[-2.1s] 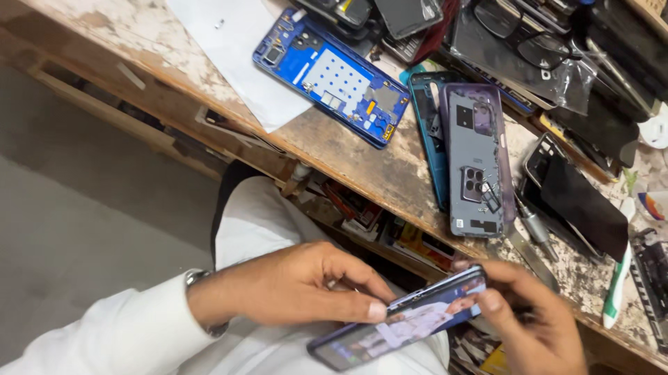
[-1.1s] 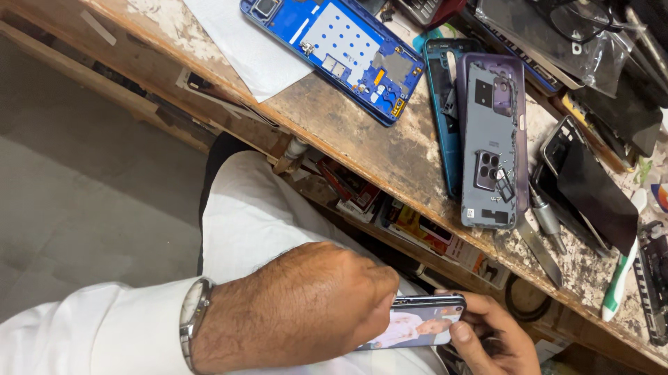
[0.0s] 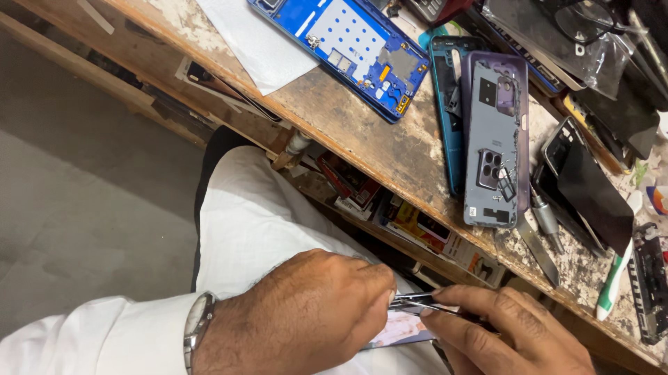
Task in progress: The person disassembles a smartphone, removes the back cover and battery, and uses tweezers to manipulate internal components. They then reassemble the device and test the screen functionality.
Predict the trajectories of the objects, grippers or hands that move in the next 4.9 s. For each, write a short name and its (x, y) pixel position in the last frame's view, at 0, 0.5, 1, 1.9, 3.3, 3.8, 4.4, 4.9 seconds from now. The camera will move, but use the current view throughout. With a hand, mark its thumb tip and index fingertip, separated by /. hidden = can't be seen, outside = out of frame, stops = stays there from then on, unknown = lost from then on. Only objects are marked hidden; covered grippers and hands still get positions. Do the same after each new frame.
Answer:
smartphone with lit screen and no back cover: (395, 323) (394, 320) (390, 317) (395, 318) outside outside (441, 342) (442, 284)
metal tweezers: (444, 307) (446, 303) (451, 302) hidden hidden hidden outside (542, 223)
left hand: (378, 307)/(366, 303) (382, 300)/(369, 300) (381, 292)/(360, 300) (366, 314)/(351, 311) (352, 366)/(338, 374) outside/(382, 340) (435, 369)/(436, 338) (417, 253)/(444, 256)
right hand: (438, 331)/(430, 315) (436, 332)/(428, 311) (436, 321)/(424, 305) (478, 318)/(497, 281) outside outside (468, 343)/(502, 324) (559, 248)/(568, 223)

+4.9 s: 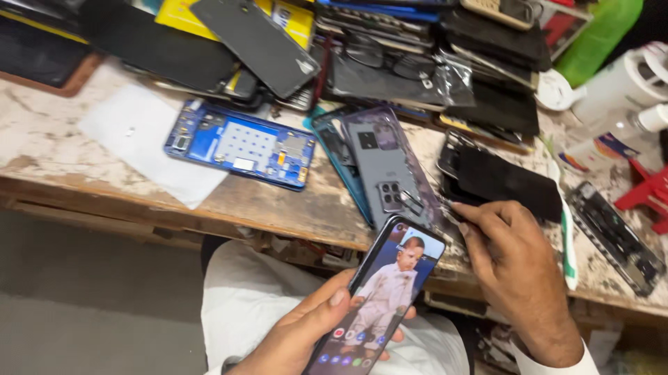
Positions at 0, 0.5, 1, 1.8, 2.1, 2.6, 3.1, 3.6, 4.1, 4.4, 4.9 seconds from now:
smartphone with lit screen and no back cover: (378, 300) (377, 255) (434, 125) (467, 134) (468, 134) (481, 112) (405, 140) (399, 144) (388, 145) (390, 139) (399, 120)
metal tweezers: (453, 214) (468, 223) (468, 223) (468, 223) (468, 223) (468, 223) hidden hidden hidden hidden hidden
left hand: (339, 287)/(382, 274) (331, 225)/(403, 233) (425, 123)/(437, 105) (448, 187)/(474, 50) (428, 180)/(492, 50) (458, 136)/(377, 16) (430, 152)/(395, 92) (406, 165)/(371, 93) (391, 160)/(374, 89) (390, 154)/(375, 85) (397, 134)/(379, 66)
right hand: (465, 230)/(462, 209) (472, 243)/(475, 230) (457, 216)/(450, 183) (572, 154)/(558, 90) (574, 166)/(558, 110) (539, 193)/(582, 155) (468, 221)/(481, 192) (470, 221)/(493, 189) (459, 214)/(488, 193) (457, 204)/(494, 189) (460, 187)/(491, 174)

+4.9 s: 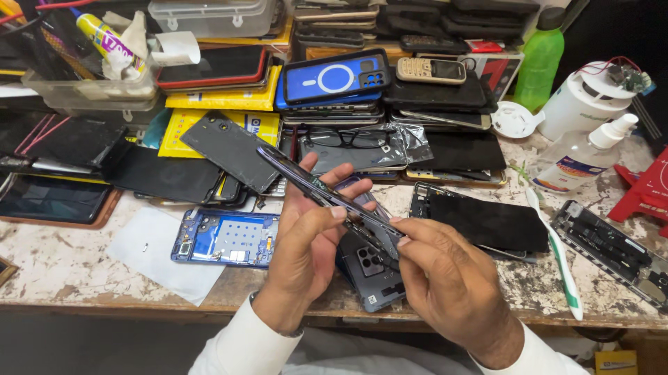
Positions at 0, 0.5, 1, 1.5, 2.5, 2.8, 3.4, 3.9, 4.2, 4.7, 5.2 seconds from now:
smartphone with lit screen and no back cover: (332, 202) (241, 198) (230, 221) (249, 224) (289, 249) (288, 237) (284, 241) (306, 227) (301, 220) (300, 207) (305, 211)
left hand: (333, 214)/(316, 155) (251, 208)/(240, 160) (234, 236)/(215, 173) (241, 251)/(217, 177) (282, 267)/(264, 210) (285, 246)/(274, 208) (287, 251)/(269, 202) (326, 249)/(277, 178) (350, 233)/(309, 183) (350, 206)/(297, 172) (378, 226)/(297, 174)
right hand: (398, 247)/(408, 238) (361, 272)/(363, 258) (332, 258)/(342, 248) (349, 242)/(355, 235) (402, 269)/(404, 261) (392, 253)/(391, 237) (365, 252)/(367, 248) (375, 228)/(364, 219) (332, 233)/(322, 211) (329, 225)/(323, 205) (320, 219)/(308, 197)

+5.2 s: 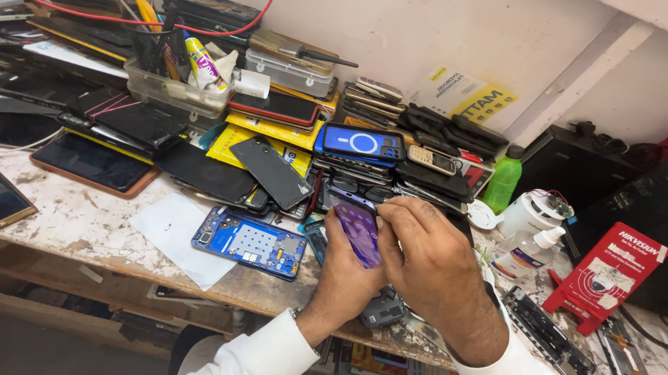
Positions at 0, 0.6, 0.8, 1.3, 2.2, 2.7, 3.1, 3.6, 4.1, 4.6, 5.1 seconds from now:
smartphone with lit screen and no back cover: (356, 227) (349, 224) (350, 223) (353, 227) (361, 255) (367, 235) (367, 234) (349, 234) (359, 246) (380, 245) (386, 248)
left hand: (399, 256)/(343, 204) (387, 238)/(343, 201) (387, 239)/(345, 203) (368, 235)/(343, 203) (374, 279)/(378, 192) (375, 239)/(355, 213) (380, 240)/(356, 212) (380, 251)/(343, 206) (391, 263)/(353, 206) (405, 270)/(371, 205) (378, 265)/(361, 230)
right hand: (382, 228)/(382, 209) (377, 227)/(377, 212) (377, 228)/(376, 213) (401, 263)/(414, 236) (391, 329)/(422, 287) (428, 268)/(431, 253) (422, 258)/(429, 248) (429, 283)/(433, 274) (427, 285)/(421, 276) (435, 272)/(434, 264) (434, 259)/(438, 248)

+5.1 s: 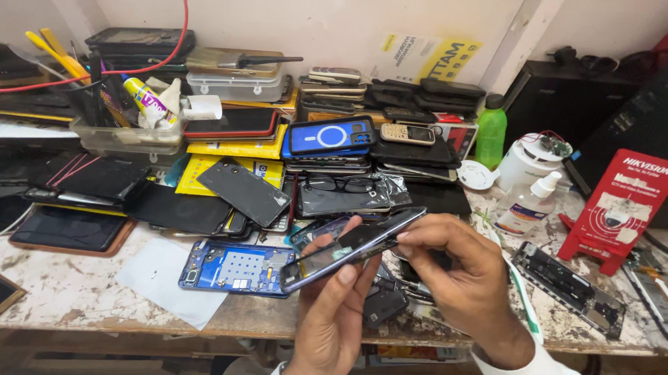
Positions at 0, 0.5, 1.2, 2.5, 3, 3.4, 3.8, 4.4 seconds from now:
smartphone with lit screen and no back cover: (353, 249) (379, 256) (374, 251) outside outside outside stops
left hand: (347, 271)/(329, 234) (314, 276)/(347, 238) (372, 292)/(359, 276) outside/(359, 370) outside outside outside outside
right hand: (404, 250)/(404, 238) (429, 265)/(426, 252) (405, 278)/(389, 258) (410, 355)/(405, 349) outside outside outside outside

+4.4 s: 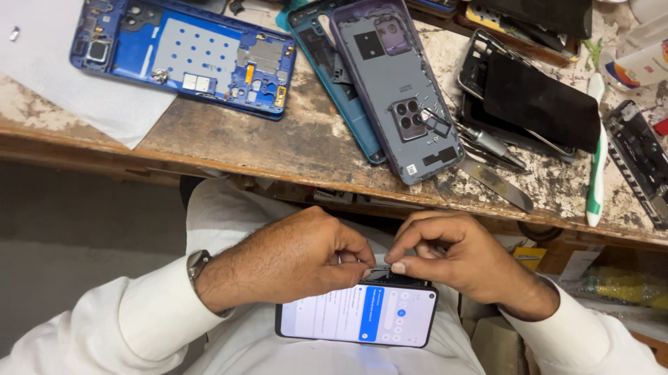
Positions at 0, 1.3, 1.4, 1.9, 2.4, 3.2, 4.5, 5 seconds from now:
left hand: (361, 277)/(367, 271) (358, 264)/(355, 265) (359, 266)/(355, 266) (361, 267)/(356, 264) (363, 272)/(353, 268) (361, 269)/(351, 264) (359, 267)/(350, 266) (359, 272)/(358, 273)
right hand: (400, 268)/(394, 263) (380, 265)/(379, 255) (379, 265)/(379, 259) (381, 265)/(378, 258) (383, 268)/(379, 262) (380, 268)/(379, 257) (390, 268)/(377, 257) (489, 191)/(491, 178)

